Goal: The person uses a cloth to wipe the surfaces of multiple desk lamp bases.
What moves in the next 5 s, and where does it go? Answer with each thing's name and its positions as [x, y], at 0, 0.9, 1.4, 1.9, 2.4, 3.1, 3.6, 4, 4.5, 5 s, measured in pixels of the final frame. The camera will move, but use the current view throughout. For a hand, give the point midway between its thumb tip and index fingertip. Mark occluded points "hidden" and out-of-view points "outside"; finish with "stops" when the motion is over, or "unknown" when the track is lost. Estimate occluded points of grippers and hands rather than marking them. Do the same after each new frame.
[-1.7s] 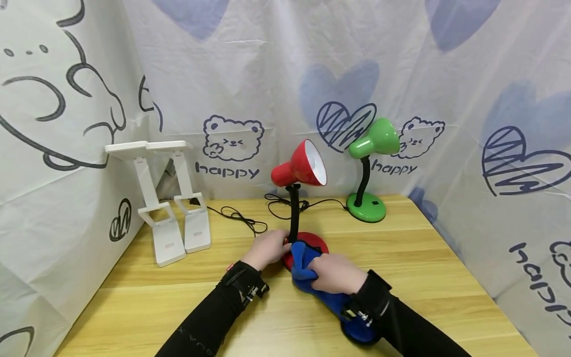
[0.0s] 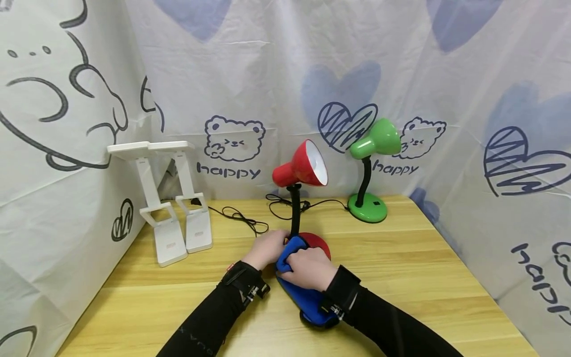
blue cleaning cloth: [305, 296] [311, 298] [348, 284] [342, 258] [342, 245] [346, 259] [348, 269] [341, 254] [329, 261] [317, 247]
right hand: [286, 274] [298, 277] [338, 266] [327, 240] [297, 240] [301, 256] [302, 271] [300, 252] [303, 235] [291, 228]

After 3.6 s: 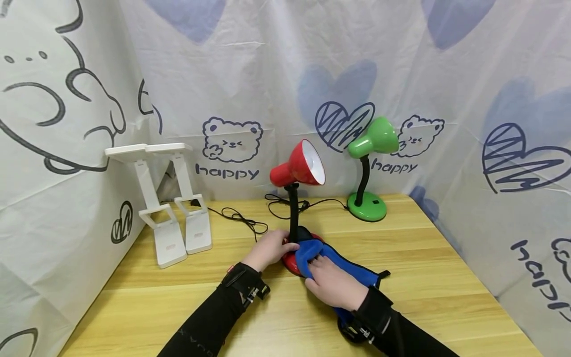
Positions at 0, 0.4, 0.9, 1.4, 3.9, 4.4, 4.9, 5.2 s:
blue cleaning cloth: [346, 268] [339, 254] [328, 261] [315, 247] hidden [415, 254] [408, 255] [403, 256]
red desk lamp: [294, 206] [295, 207] [294, 207] [294, 206] [315, 183] [317, 175] stops
left hand: [292, 247] [291, 246] [292, 248] [291, 248] [310, 216] [312, 207] [295, 209] [249, 201]
right hand: [301, 271] [299, 252] [301, 234] [289, 228] unknown

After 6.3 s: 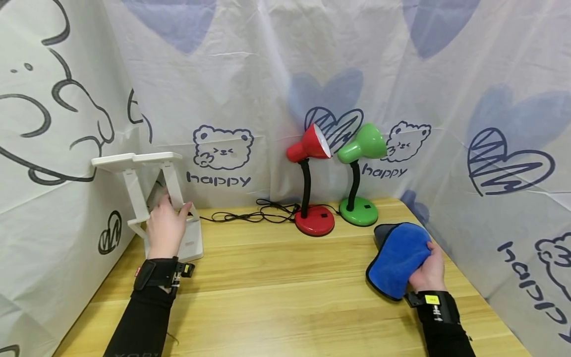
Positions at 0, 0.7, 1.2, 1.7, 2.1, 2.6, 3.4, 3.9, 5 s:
blue cleaning cloth: [397, 259] [397, 260] [396, 260] [396, 259] [396, 258] [390, 259] [361, 252] [326, 270] [309, 250]
white folding desk lamp: [178, 203] [191, 206] [206, 207] [221, 208] [253, 216] [295, 227] [303, 229] stops
left hand: [177, 201] [187, 205] [205, 211] [218, 213] [250, 221] [289, 234] [297, 237] stops

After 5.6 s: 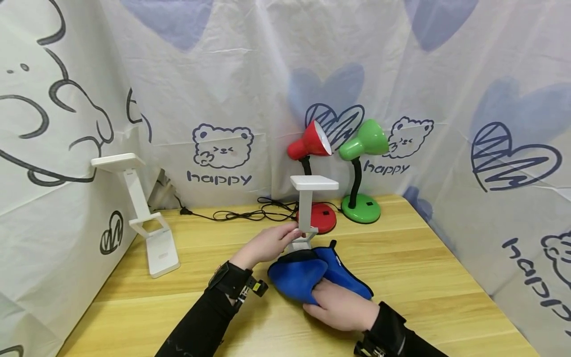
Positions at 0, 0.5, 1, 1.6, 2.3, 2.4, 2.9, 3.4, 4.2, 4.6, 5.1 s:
blue cleaning cloth: [312, 274] [312, 273] [309, 251] [309, 252] [314, 278] [314, 276] [309, 255] [309, 249] [313, 279] [308, 263] [307, 248]
right hand: [301, 302] [301, 303] [294, 277] [294, 278] [303, 301] [302, 300] [296, 283] [294, 273] [301, 306] [301, 292] [296, 269]

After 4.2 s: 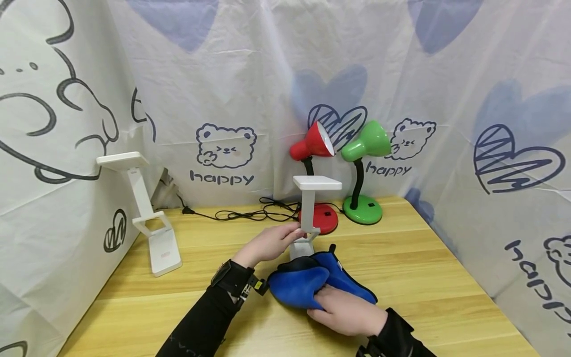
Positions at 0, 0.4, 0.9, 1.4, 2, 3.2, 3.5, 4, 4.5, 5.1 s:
blue cleaning cloth: [315, 279] [310, 263] [309, 248] [311, 252] [317, 280] [311, 248] [311, 257] [316, 277] [311, 261] [310, 250]
right hand: [303, 306] [303, 292] [298, 269] [300, 278] [312, 313] [300, 268] [303, 284] [310, 307] [294, 286] [294, 273]

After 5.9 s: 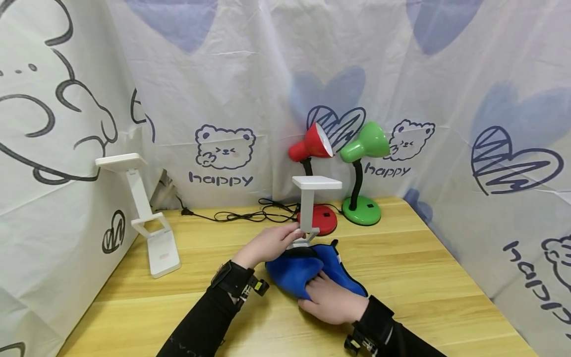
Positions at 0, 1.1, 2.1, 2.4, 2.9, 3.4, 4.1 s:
blue cleaning cloth: [310, 270] [308, 251] [312, 279] [310, 272] [308, 250] [309, 256] [309, 269]
right hand: [296, 293] [292, 270] [299, 305] [297, 296] [293, 268] [295, 282] [298, 294]

